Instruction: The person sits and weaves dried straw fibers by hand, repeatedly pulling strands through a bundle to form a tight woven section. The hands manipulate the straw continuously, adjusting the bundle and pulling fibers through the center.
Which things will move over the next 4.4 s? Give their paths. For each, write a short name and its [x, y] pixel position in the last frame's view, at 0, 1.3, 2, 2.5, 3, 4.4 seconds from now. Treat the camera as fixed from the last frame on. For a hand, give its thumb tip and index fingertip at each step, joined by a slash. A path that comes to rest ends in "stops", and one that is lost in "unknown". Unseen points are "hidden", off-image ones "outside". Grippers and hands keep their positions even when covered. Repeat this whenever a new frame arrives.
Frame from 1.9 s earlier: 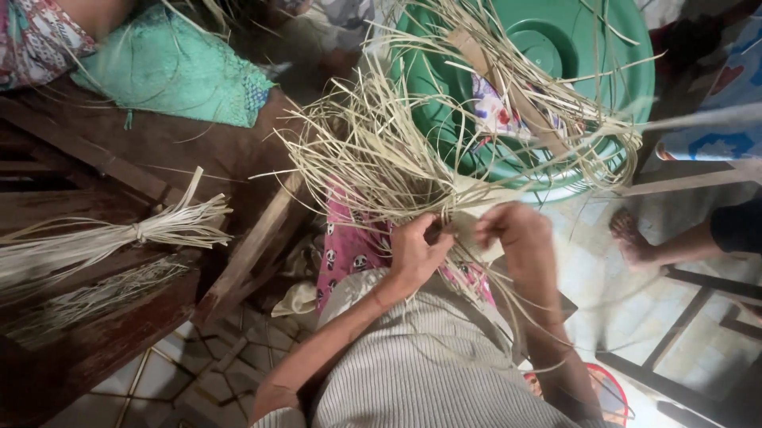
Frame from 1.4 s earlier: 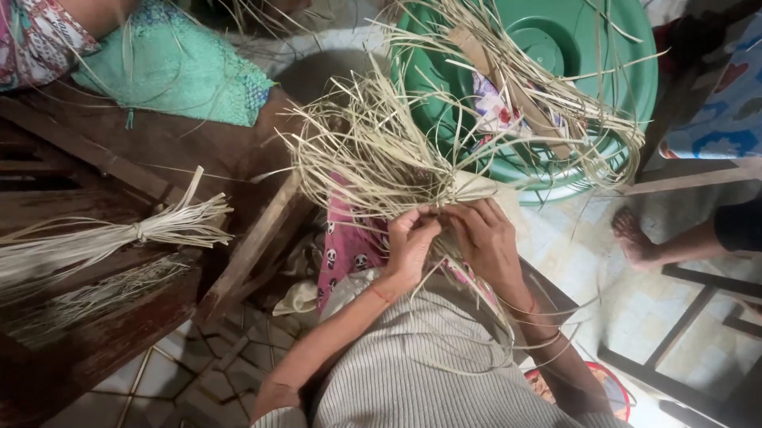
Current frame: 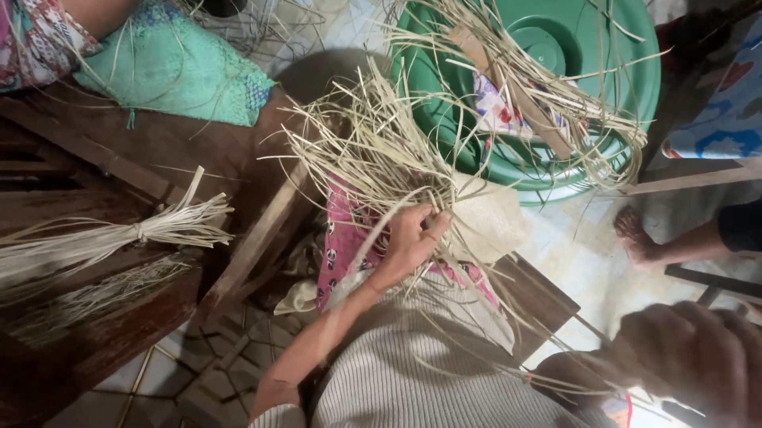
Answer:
left hand: [448, 217]/[437, 233] [423, 228]/[437, 218] [437, 229]/[445, 227] [438, 228]/[444, 230] [447, 235]/[452, 234] [451, 230]/[453, 226]
right hand: [626, 374]/[645, 352] [443, 220]/[439, 215] [459, 236]/[452, 234] [457, 244]/[447, 239] [457, 252]/[461, 249] [467, 244]/[463, 248]

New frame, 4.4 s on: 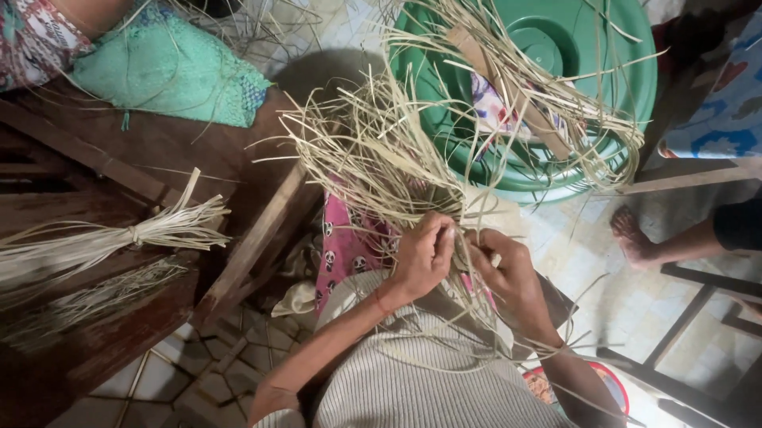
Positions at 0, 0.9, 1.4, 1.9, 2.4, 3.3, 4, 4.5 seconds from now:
left hand: [451, 233]/[453, 230] [452, 224]/[453, 230] [452, 227]/[447, 243] [455, 240]/[453, 248] [452, 251]/[455, 258] [464, 232]/[457, 231] [443, 233]/[443, 227] [439, 221]/[426, 243]
right hand: [467, 248]/[463, 252] [487, 268]/[476, 261] [480, 238]/[477, 232] [464, 222]/[455, 224] [484, 254]/[473, 251] [459, 235]/[453, 225] [449, 234]/[446, 222] [523, 296]/[518, 276]

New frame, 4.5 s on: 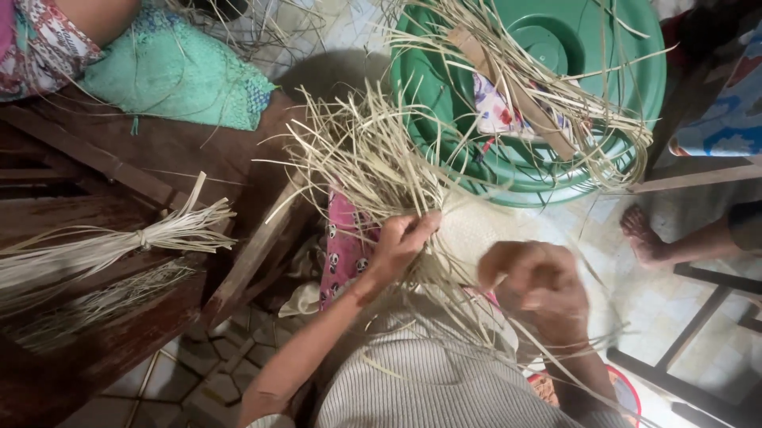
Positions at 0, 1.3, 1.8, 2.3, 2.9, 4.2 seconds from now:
left hand: [439, 224]/[427, 246] [428, 244]/[434, 238] [437, 240]/[441, 245] [442, 242]/[445, 250] [451, 251]/[451, 249] [459, 251]/[460, 240]
right hand: [522, 300]/[516, 280] [448, 246]/[441, 245] [446, 258]/[445, 252] [451, 257]/[455, 255] [462, 237]/[454, 248] [468, 233]/[466, 244]

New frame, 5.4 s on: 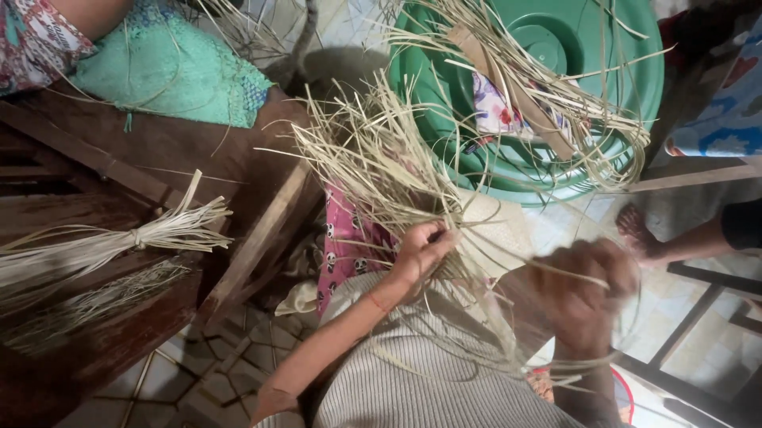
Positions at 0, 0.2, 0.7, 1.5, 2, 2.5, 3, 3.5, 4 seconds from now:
left hand: [456, 235]/[450, 246] [461, 229]/[459, 236] [446, 235]/[452, 236] [457, 211]/[440, 228] [437, 237]/[435, 236] [433, 243]/[444, 236] [443, 232]/[449, 227] [448, 237]/[452, 241] [454, 257]/[462, 240]
right hand: [576, 277]/[567, 288] [474, 240]/[468, 232] [451, 234]/[455, 224] [545, 302]/[530, 302] [466, 237]/[457, 225] [457, 233]/[451, 227] [470, 239]/[457, 236] [462, 253]/[460, 246] [474, 239]/[465, 243]

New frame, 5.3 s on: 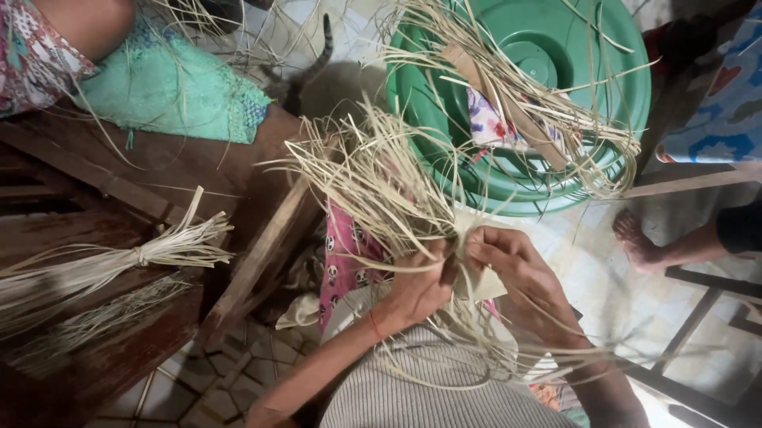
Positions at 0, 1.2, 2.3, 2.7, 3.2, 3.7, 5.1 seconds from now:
left hand: [453, 268]/[450, 253] [447, 249]/[448, 241] [440, 244]/[440, 238] [447, 254]/[439, 238] [454, 241]/[448, 241] [424, 251]/[424, 250] [447, 259]/[445, 261]
right hand: [469, 248]/[469, 258] [520, 278]/[497, 278] [451, 241]/[448, 237] [444, 270]/[453, 265] [463, 310]/[464, 310] [482, 252]/[476, 244] [460, 269]/[462, 269]

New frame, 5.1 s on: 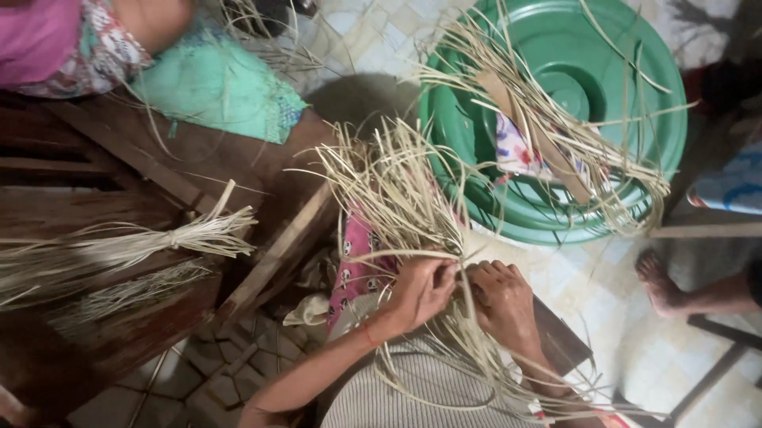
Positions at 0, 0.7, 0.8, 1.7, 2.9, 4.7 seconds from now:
left hand: [458, 277]/[456, 279] [452, 272]/[451, 279] [454, 274]/[456, 279] [450, 269]/[456, 265] [452, 267]/[451, 263] [460, 260]/[454, 269]
right hand: [469, 288]/[471, 289] [472, 285]/[456, 296] [479, 279]/[463, 289] [458, 268]/[457, 256] [472, 272]/[472, 267] [596, 362]/[584, 343]

